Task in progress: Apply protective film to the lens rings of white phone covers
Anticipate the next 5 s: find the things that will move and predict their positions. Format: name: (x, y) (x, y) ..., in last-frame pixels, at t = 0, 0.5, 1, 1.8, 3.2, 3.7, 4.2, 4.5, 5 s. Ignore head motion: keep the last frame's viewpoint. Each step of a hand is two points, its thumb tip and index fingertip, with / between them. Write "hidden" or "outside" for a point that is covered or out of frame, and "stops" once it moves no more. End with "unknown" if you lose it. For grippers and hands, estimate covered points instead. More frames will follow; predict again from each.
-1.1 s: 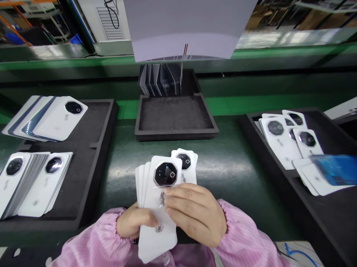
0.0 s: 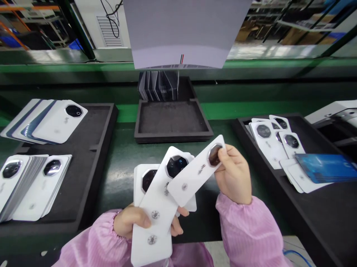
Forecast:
white phone cover with black lens ring: (196, 171) (217, 164) (187, 184) hidden hidden hidden hidden hidden hidden
white phone cover with black lens ring: (163, 194) (157, 194) (159, 191) (167, 193) hidden hidden (169, 191) (178, 196) (187, 180)
white phone cover with black lens ring: hidden hidden hidden hidden hidden hidden hidden (155, 208) (144, 209)
left hand: (146, 230)/(183, 210) (140, 234)/(180, 211) (148, 229)/(178, 204) (157, 235)/(183, 207) unknown
right hand: (224, 148)/(220, 150) (238, 145)/(233, 147) (185, 176)/(186, 157) (192, 188)/(185, 175) (188, 204)/(177, 199) (189, 203)/(177, 200) (181, 196)/(180, 185) (197, 167)/(196, 157) (201, 155)/(199, 153)

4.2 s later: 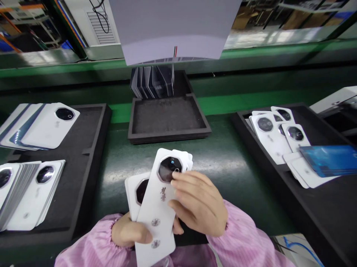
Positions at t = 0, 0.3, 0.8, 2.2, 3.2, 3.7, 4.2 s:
white phone cover with black lens ring: (161, 199) (169, 206) (182, 184) (178, 172) stops
white phone cover with black lens ring: hidden (148, 216) (133, 221) (158, 222) (162, 213) (160, 210) (159, 207)
left hand: (151, 243)/(180, 225) (154, 255)/(186, 219) (129, 226)/(156, 184) (167, 241)/(182, 224) (152, 240)/(181, 214) unknown
right hand: (174, 203)/(172, 193) (192, 170)/(190, 158) (197, 155)/(195, 153) (168, 188)/(173, 184) (182, 185)/(182, 188) (175, 218)/(163, 217) (169, 210)/(167, 201)

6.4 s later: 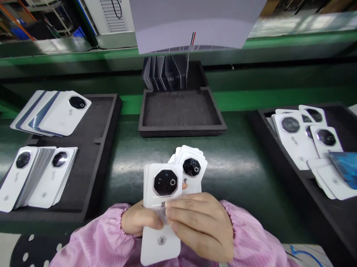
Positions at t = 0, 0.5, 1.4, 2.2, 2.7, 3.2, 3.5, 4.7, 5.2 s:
white phone cover with black lens ring: (163, 212) (164, 212) (198, 172) hidden hidden hidden hidden hidden hidden
white phone cover with black lens ring: hidden hidden (157, 224) (166, 220) (163, 215) (164, 214) (165, 214) hidden hidden
left hand: (158, 231)/(186, 199) (159, 233)/(183, 217) (153, 241)/(186, 196) (176, 239)/(192, 227) (164, 234)/(188, 214) unknown
right hand: (177, 227)/(172, 227) (184, 226)/(173, 228) (216, 152)/(216, 149) (177, 186)/(182, 182) (180, 221)/(170, 220) (184, 227)/(176, 230) (169, 199)/(178, 162) (182, 190)/(175, 172) (180, 181)/(176, 173)

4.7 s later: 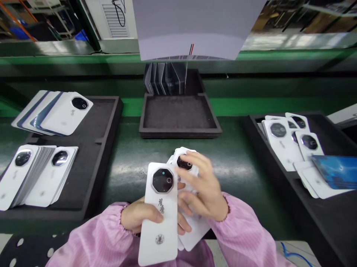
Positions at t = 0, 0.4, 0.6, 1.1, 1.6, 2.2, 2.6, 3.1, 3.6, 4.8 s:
white phone cover with black lens ring: (160, 212) (163, 216) (162, 218) (162, 214) (161, 210) (169, 207) (171, 171) (173, 185) hidden hidden
pile of white phone covers: (181, 180) (181, 180) (181, 180) (181, 180) (181, 180) (181, 180) (181, 180) (181, 207) (176, 194) (186, 189)
left hand: (162, 223)/(188, 207) (165, 230)/(192, 222) (167, 233)/(193, 225) (166, 226)/(188, 227) (159, 228)/(181, 210) (173, 225)/(193, 215) (168, 192)/(169, 189) (159, 200)/(158, 181) (159, 200)/(158, 181) (195, 173)/(189, 156)
right hand: (181, 186)/(175, 170) (179, 178)/(176, 171) (175, 180)/(177, 175) (177, 190)/(179, 195) (179, 219)/(170, 217) (180, 183)/(181, 169) (206, 190)/(219, 162) (206, 217)/(206, 196) (190, 184)/(186, 164) (188, 184)/(203, 136)

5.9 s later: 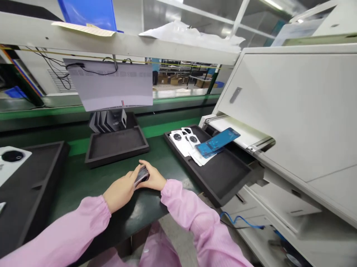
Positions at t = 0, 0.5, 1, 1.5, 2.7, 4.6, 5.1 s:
pile of white phone covers: (140, 177) (125, 191) (131, 194) (83, 199) (6, 179) outside outside
left hand: (134, 184)/(140, 167) (116, 200)/(103, 189) (119, 203)/(116, 196) (44, 218)/(47, 203) (14, 160)/(23, 160) outside outside
right hand: (137, 190)/(140, 161) (131, 194)/(142, 166) (133, 198)/(138, 183) (85, 205)/(97, 184) unknown

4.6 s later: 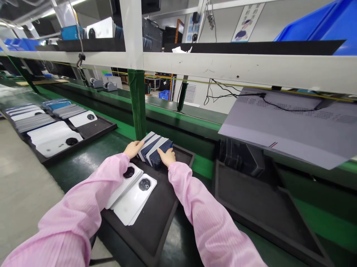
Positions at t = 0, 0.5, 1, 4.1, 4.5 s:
stack of white phone covers: (126, 190) (126, 190) (128, 192) hidden (161, 216)
white phone cover with black lens ring: (136, 199) (136, 199) (136, 200) outside outside
left hand: (144, 144)/(143, 143) (130, 168)/(126, 156) (124, 193)/(123, 180) unknown
right hand: (158, 149)/(163, 146) (151, 168)/(167, 148) (146, 181)/(152, 177) (298, 266)/(282, 243) outside

